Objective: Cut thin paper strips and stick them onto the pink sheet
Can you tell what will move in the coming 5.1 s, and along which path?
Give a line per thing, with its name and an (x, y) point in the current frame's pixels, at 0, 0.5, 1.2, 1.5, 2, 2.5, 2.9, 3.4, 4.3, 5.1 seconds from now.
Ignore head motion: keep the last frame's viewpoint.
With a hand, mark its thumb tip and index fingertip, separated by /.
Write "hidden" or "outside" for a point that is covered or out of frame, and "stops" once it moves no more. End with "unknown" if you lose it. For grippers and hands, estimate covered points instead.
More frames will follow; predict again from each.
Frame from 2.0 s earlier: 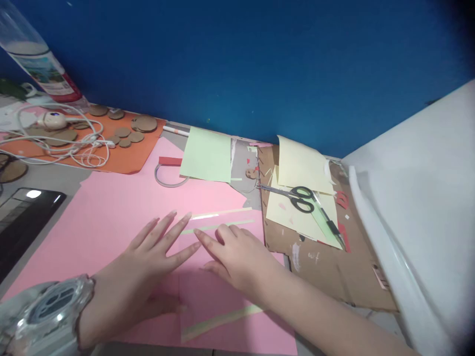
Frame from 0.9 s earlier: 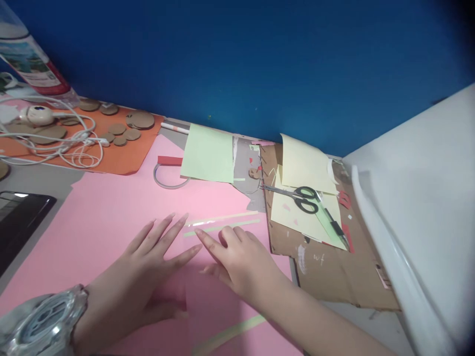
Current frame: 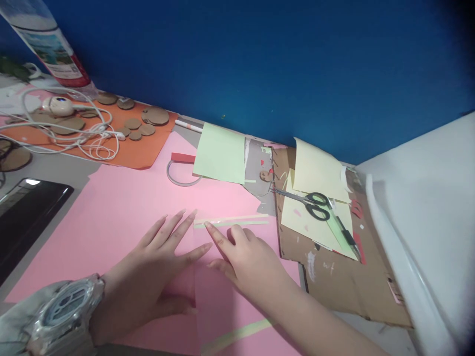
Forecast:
left hand: (190, 295)/(211, 243) (190, 293)/(212, 244) (191, 296)/(213, 245) (190, 299)/(212, 245) (190, 298)/(210, 248) (191, 295)/(212, 244) (193, 294)/(214, 245) (195, 305)/(213, 245) (196, 303)/(214, 241) (200, 315)/(216, 252)
right hand: (212, 260)/(208, 223) (212, 259)/(208, 223) (211, 257)/(209, 222) (207, 263)/(201, 229) (203, 263)/(200, 230) (207, 259)/(206, 223) (207, 258)/(207, 222) (205, 260)/(207, 223) (202, 267)/(199, 233) (239, 229)/(240, 226)

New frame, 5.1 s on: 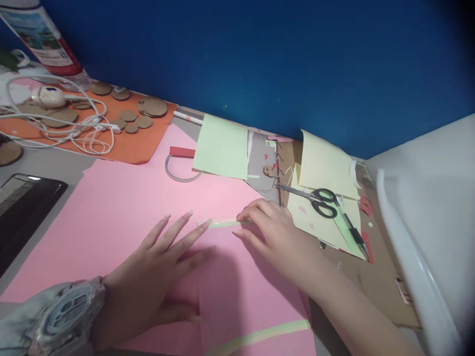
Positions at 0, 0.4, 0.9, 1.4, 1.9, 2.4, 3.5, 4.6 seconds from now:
left hand: (200, 315)/(217, 251) (198, 307)/(218, 249) (199, 306)/(216, 246) (203, 312)/(219, 247) (195, 296)/(211, 237) (196, 293)/(212, 238) (197, 291)/(209, 232) unknown
right hand: (241, 227)/(243, 224) (223, 226)/(231, 231) (222, 224)/(221, 235) stops

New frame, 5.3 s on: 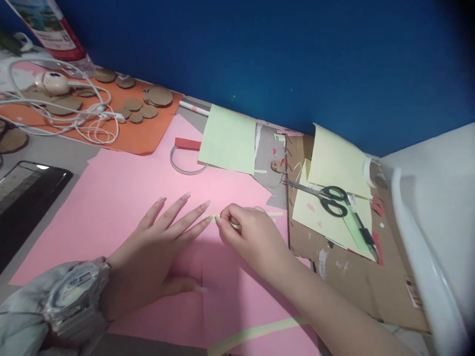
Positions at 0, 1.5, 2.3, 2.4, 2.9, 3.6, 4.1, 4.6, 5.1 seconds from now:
left hand: (201, 281)/(212, 219) (207, 278)/(216, 219) (208, 280)/(215, 221) (206, 274)/(215, 223) (202, 290)/(210, 231) (215, 289)/(221, 226) (212, 288)/(225, 235) stops
right hand: (222, 218)/(226, 228) (223, 217)/(226, 225) (259, 219)/(265, 234) (264, 216)/(272, 233) (259, 227)/(261, 240) (256, 223)/(261, 236) (256, 223)/(261, 236) (256, 223)/(260, 234) (257, 223)/(260, 231)

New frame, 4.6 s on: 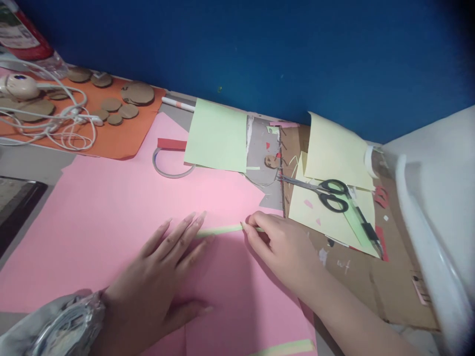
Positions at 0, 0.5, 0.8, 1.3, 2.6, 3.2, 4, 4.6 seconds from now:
thin light green paper strip: (232, 228) (231, 228) (232, 231) (231, 240) (213, 235) (212, 235) (224, 233) (225, 234)
right hand: (249, 225)/(253, 237) (250, 226)/(253, 234) (253, 229)/(253, 240) (255, 246)/(252, 258) (218, 235)/(224, 244) (219, 231)/(222, 245) (218, 231)/(215, 242) (221, 228)/(224, 242)

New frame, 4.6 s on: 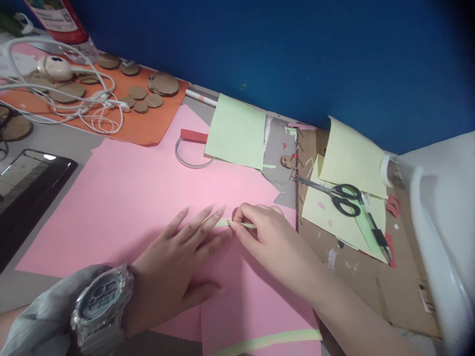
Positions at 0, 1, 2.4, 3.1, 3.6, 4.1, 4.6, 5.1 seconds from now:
left hand: (223, 289)/(232, 233) (217, 293)/(225, 228) (218, 290)/(222, 229) (219, 280)/(227, 224) unknown
right hand: (239, 219)/(241, 232) (239, 224)/(239, 232) (237, 222)/(240, 231) (236, 220)/(237, 231) (248, 225)/(252, 240) (267, 221)/(266, 232) (266, 220)/(270, 232) (267, 222)/(271, 234)

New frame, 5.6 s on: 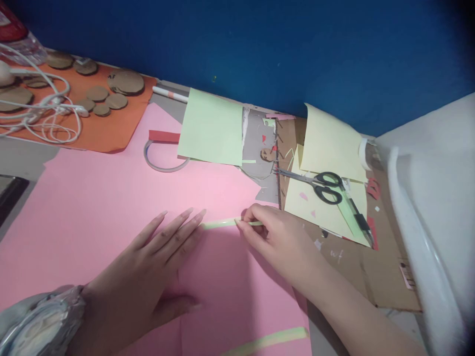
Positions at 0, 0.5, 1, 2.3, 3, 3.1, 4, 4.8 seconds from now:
left hand: (199, 298)/(208, 229) (210, 317)/(213, 238) (226, 282)/(227, 216) (225, 280)/(230, 224) (225, 279)/(230, 223) stops
right hand: (246, 221)/(248, 232) (241, 220)/(244, 230) (240, 218)/(243, 226) (265, 210)/(271, 221) (269, 213)/(273, 223) (269, 213)/(272, 222) (268, 213)/(270, 222) (274, 224)/(260, 204)

